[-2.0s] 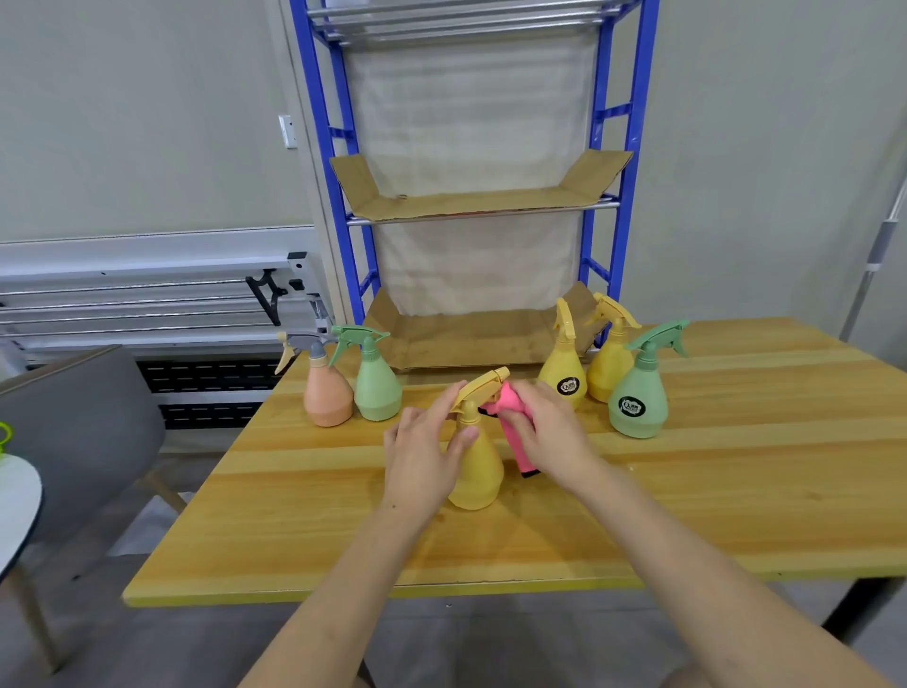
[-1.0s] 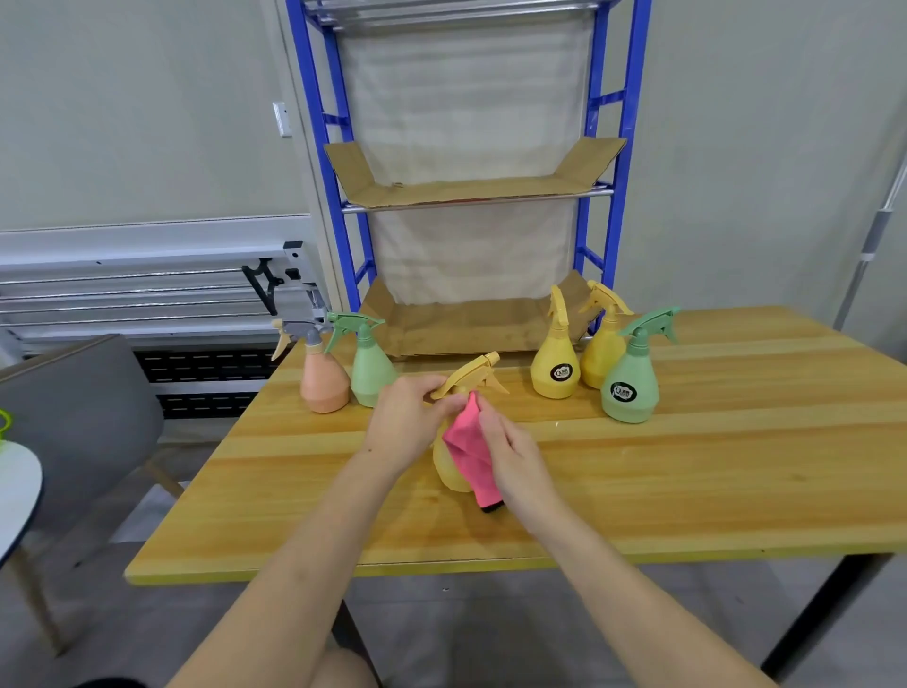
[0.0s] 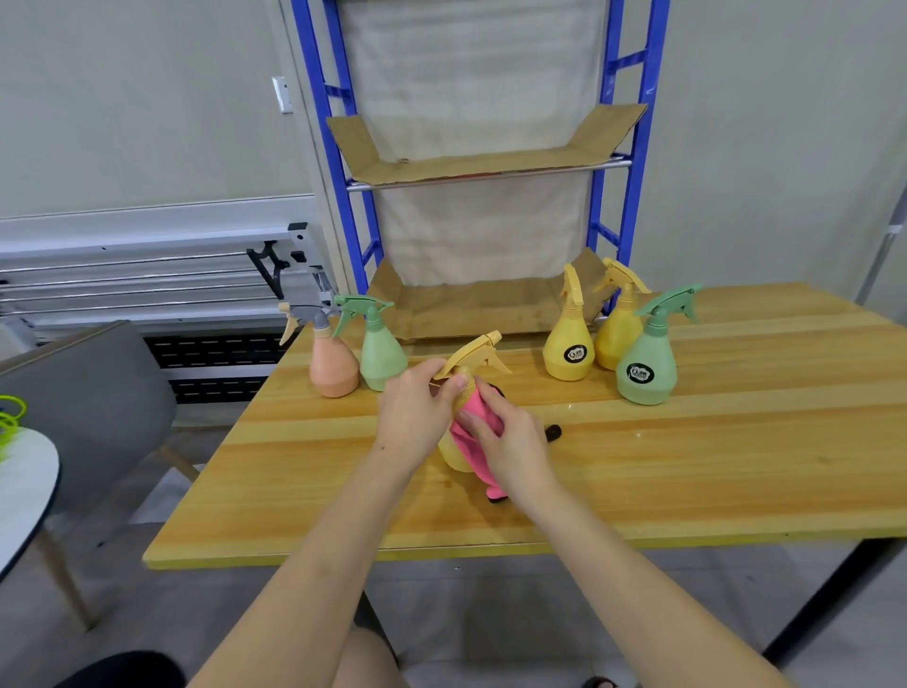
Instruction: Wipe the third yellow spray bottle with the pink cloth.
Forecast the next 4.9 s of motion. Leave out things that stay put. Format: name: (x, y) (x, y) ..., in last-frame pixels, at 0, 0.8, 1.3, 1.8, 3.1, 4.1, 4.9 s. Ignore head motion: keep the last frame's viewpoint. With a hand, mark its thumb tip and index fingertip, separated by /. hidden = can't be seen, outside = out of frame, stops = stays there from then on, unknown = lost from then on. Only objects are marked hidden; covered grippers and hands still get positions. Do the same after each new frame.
pink cloth with black trim: (478, 440) (483, 438) (500, 454) (482, 429) (499, 435) (492, 432) (505, 459)
left hand: (463, 372)/(454, 384) (463, 372)/(458, 374) (480, 377)/(463, 364) (478, 379)/(468, 348) (466, 419)/(461, 381) (465, 414)/(458, 379) (467, 415)/(457, 392)
right hand: (461, 412)/(477, 375) (474, 422)/(480, 379) (490, 439)/(493, 397) (477, 413)/(484, 376) (495, 414)/(492, 376) (486, 407)/(485, 372) (498, 444)/(505, 404)

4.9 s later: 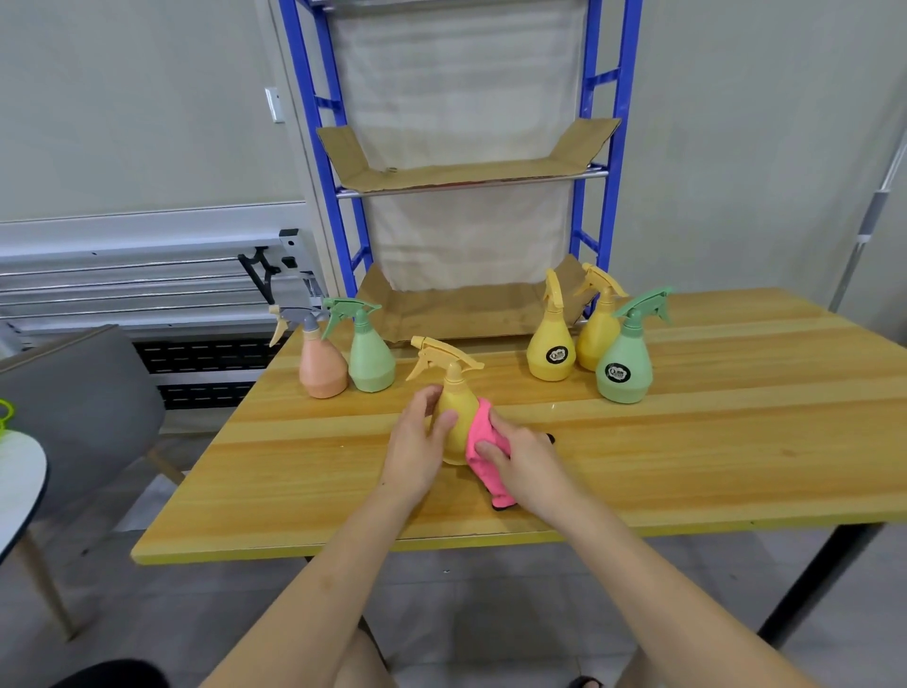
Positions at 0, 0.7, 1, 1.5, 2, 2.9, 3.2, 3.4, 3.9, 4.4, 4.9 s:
yellow spray bottle: (456, 416) (453, 413) (454, 416) (455, 414) (453, 414) (454, 411) (460, 414) (463, 414) (467, 360) (478, 347) (479, 337)
pink cloth with black trim: (488, 454) (486, 444) (487, 456) (484, 442) (475, 441) (474, 444) (491, 459) (498, 465) (499, 406) (502, 396) (491, 422)
left hand: (451, 412)/(441, 390) (463, 395)/(445, 378) (448, 399)/(444, 400) (458, 406)/(444, 391) (447, 402)/(440, 382) (451, 398)/(447, 381) (472, 390)/(459, 391) (467, 383)/(453, 407) (433, 334)/(453, 330) (464, 303)/(459, 319) (473, 312)/(475, 298)
right hand: (480, 439)/(488, 402) (477, 407)/(467, 384) (482, 446)/(488, 409) (472, 415)/(471, 378) (474, 443)/(479, 390) (468, 422)/(476, 385) (479, 439)/(487, 402) (488, 446)/(493, 405) (491, 400)/(514, 348) (499, 385)/(528, 337) (497, 376)/(515, 333)

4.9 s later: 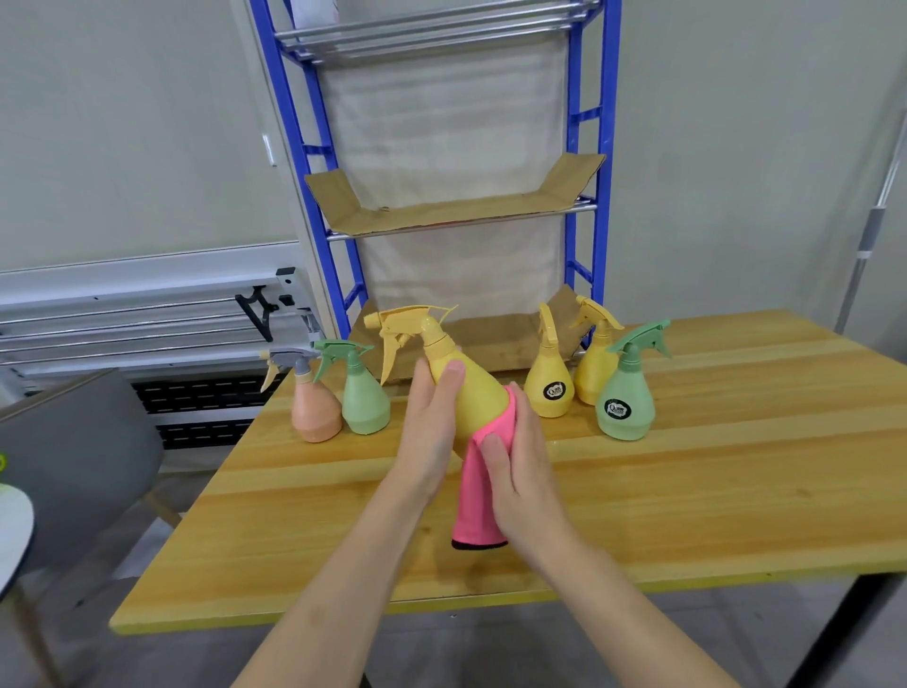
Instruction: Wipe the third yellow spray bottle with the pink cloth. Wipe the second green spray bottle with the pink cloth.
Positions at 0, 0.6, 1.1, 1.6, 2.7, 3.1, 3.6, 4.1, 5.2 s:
yellow spray bottle: (466, 386) (474, 380) (486, 373) (494, 386) (563, 421) (580, 402) (570, 391) stops
pink cloth with black trim: (482, 475) (489, 482) (500, 465) (535, 495) (634, 465) (653, 463) (623, 454) (483, 425) (450, 373)
left hand: (460, 359)/(462, 344) (469, 333)/(471, 333) (489, 352)/(479, 338) (499, 373)/(483, 352) (570, 439)/(533, 400) (584, 418)/(550, 384) (540, 414)/(524, 391) (400, 403)/(394, 393) (319, 346)/(325, 342)
right hand: (485, 427)/(504, 378) (513, 410)/(505, 379) (517, 405)/(531, 367) (527, 438)/(520, 442) (639, 442)/(651, 400) (659, 442)/(664, 418) (632, 429)/(642, 404) (491, 404)/(491, 383) (449, 352)/(442, 332)

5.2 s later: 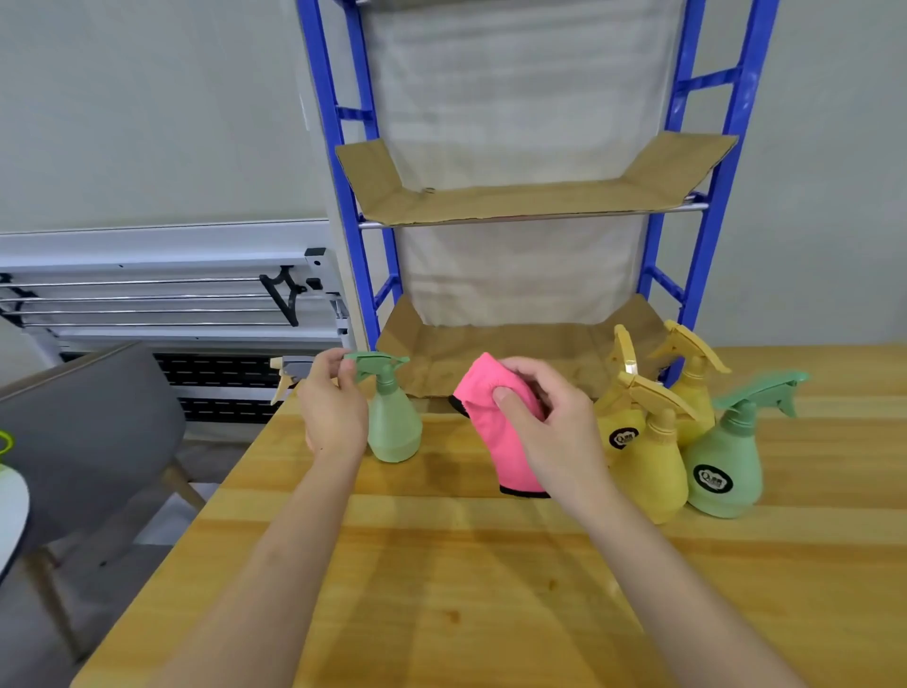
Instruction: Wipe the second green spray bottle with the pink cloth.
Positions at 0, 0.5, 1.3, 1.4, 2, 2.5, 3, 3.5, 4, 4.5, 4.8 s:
pink cloth with black trim: (502, 423) (502, 373) (500, 420) (501, 426) (531, 450) (556, 473) (497, 454) (487, 442) (520, 461) (512, 465) (528, 469)
green spray bottle: (391, 416) (470, 452) (481, 480) stops
left hand: (340, 360)/(348, 355) (413, 386)/(425, 380) (428, 397)/(437, 396) (431, 396)/(440, 397) (437, 395)/(448, 397) (438, 397)/(447, 398) (435, 405)/(440, 410) stops
right hand: (503, 393)/(496, 368) (511, 345)/(503, 325) (472, 378)/(457, 370) (459, 390)/(451, 386) (471, 405)/(473, 416) (506, 417)/(504, 428) (461, 411)/(453, 413) (452, 431)/(464, 424) (487, 435)/(473, 416) (465, 445)/(480, 418) (484, 444)/(479, 415)

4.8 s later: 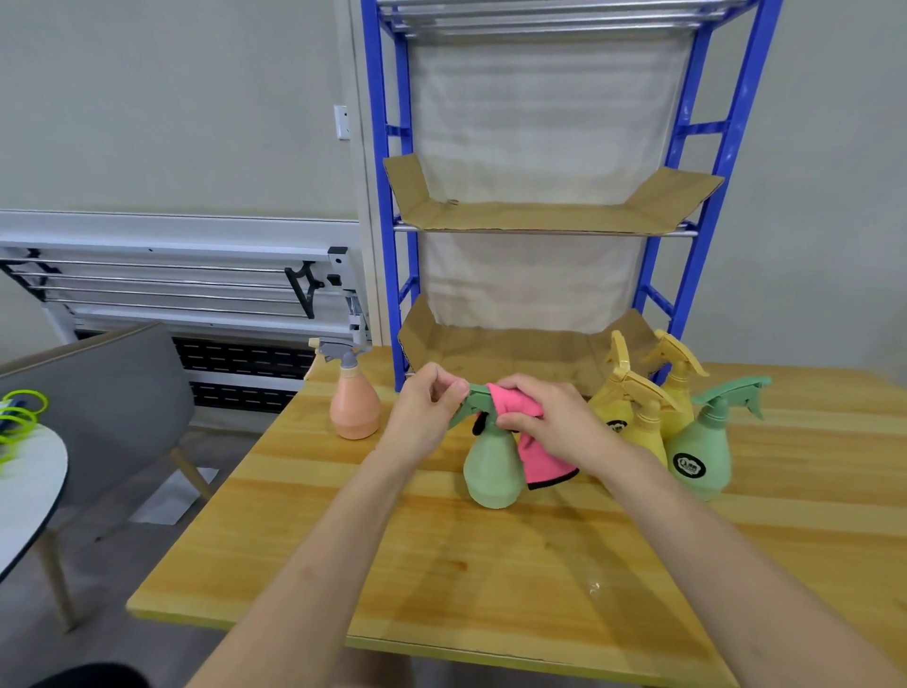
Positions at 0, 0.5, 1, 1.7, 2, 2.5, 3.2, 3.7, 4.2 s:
pink cloth with black trim: (533, 443) (527, 447) (532, 453) (544, 453) (538, 471) (526, 422) (507, 431) (504, 424) (505, 432)
left hand: (463, 381)/(461, 392) (458, 378)/(458, 386) (460, 377)/(466, 383) (500, 384)/(461, 377) (487, 387)/(477, 367) (484, 391)/(496, 380) stops
right hand: (496, 419)/(493, 395) (493, 417)/(490, 397) (512, 416)/(503, 394) (536, 400)/(526, 397) (521, 421)/(508, 408) (521, 389)/(521, 365) (508, 393)/(501, 380) (493, 437)/(489, 423) (498, 432)/(490, 417)

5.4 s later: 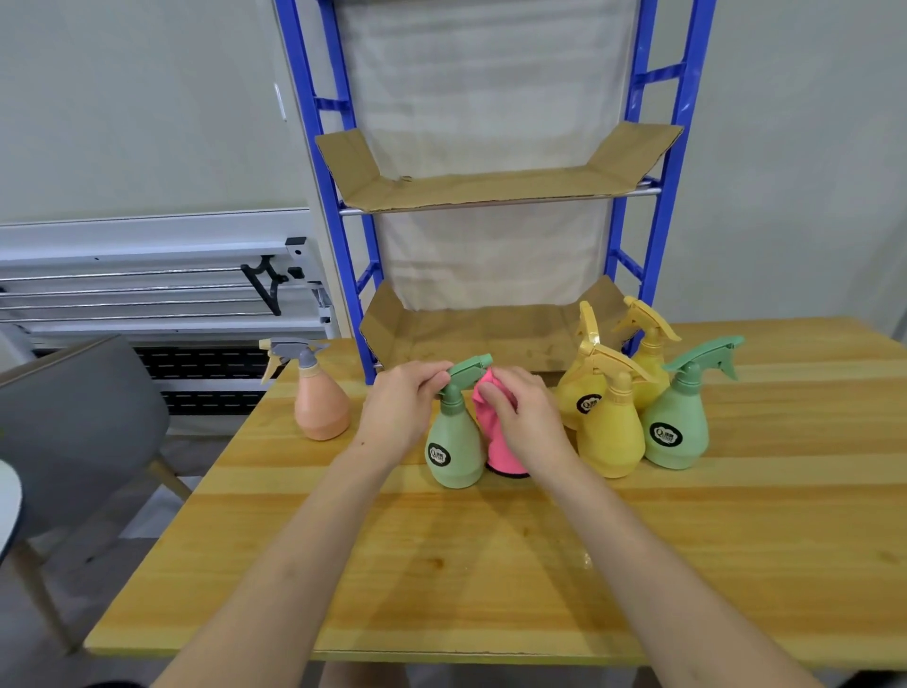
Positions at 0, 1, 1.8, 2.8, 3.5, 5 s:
pink cloth with black trim: (497, 426) (495, 466) (475, 445) (464, 464) (473, 470) (483, 482)
left hand: (442, 372)/(455, 369) (420, 392)/(429, 384) (446, 403)/(449, 405) (442, 399)/(431, 424) (455, 413)/(454, 405) (450, 425)/(451, 402)
right hand: (485, 388)/(479, 397) (498, 433)/(495, 413) (472, 437)/(473, 398) (461, 427)/(458, 400) (468, 443)/(466, 414) (472, 440)/(466, 405)

